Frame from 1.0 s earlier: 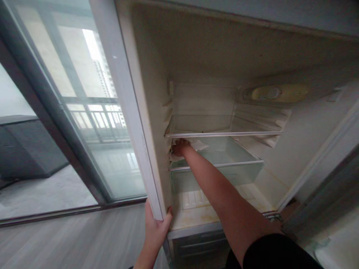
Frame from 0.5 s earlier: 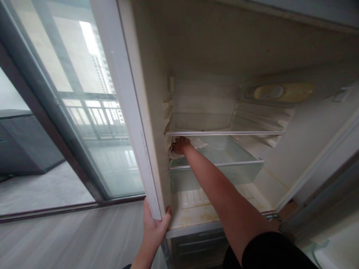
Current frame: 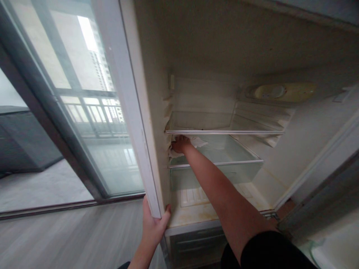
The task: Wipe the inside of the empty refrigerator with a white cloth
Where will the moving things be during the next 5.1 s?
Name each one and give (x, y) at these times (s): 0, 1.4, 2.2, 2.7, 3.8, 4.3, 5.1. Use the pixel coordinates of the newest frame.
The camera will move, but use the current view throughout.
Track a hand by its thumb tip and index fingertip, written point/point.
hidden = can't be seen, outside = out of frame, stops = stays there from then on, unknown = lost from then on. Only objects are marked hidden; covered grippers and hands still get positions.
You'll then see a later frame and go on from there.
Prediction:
white cloth: (183, 146) (178, 146) (209, 146) (227, 146) (192, 163) (181, 185) (229, 188)

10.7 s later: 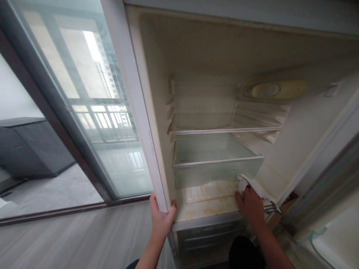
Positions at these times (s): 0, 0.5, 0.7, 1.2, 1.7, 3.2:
white cloth: (254, 188) (250, 186) (242, 187) (219, 187) (215, 187) (190, 159)
right hand: (237, 192)/(244, 190) (236, 192)/(240, 190) (231, 194)/(233, 192) (208, 199)/(205, 192) (203, 198)/(203, 185) (173, 165)/(177, 167)

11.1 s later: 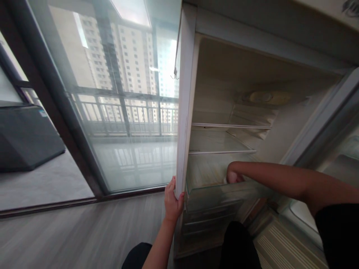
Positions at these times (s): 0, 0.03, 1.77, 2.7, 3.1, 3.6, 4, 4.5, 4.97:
white cloth: (231, 179) (227, 179) (223, 167) (212, 180) (206, 187) (203, 187) (201, 186) (229, 182) (203, 183)
left hand: (182, 194)/(174, 180) (182, 194)/(174, 180) (179, 201)/(174, 190) (179, 201)/(175, 191) (179, 201)/(175, 190) stops
right hand: (230, 189)/(230, 186) (227, 190)/(228, 188) (220, 166)/(214, 159) unknown

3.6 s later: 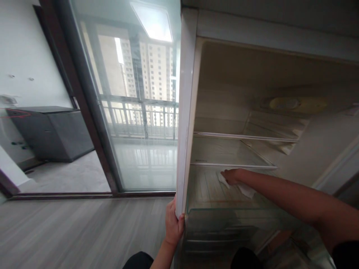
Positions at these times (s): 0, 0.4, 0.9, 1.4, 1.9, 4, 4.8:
white cloth: (210, 202) (207, 201) (241, 201) (208, 199) (243, 202) hidden (230, 180)
clear plastic crisper drawer: (237, 202) (237, 202) (237, 202) (237, 202) (237, 202) hidden (227, 179)

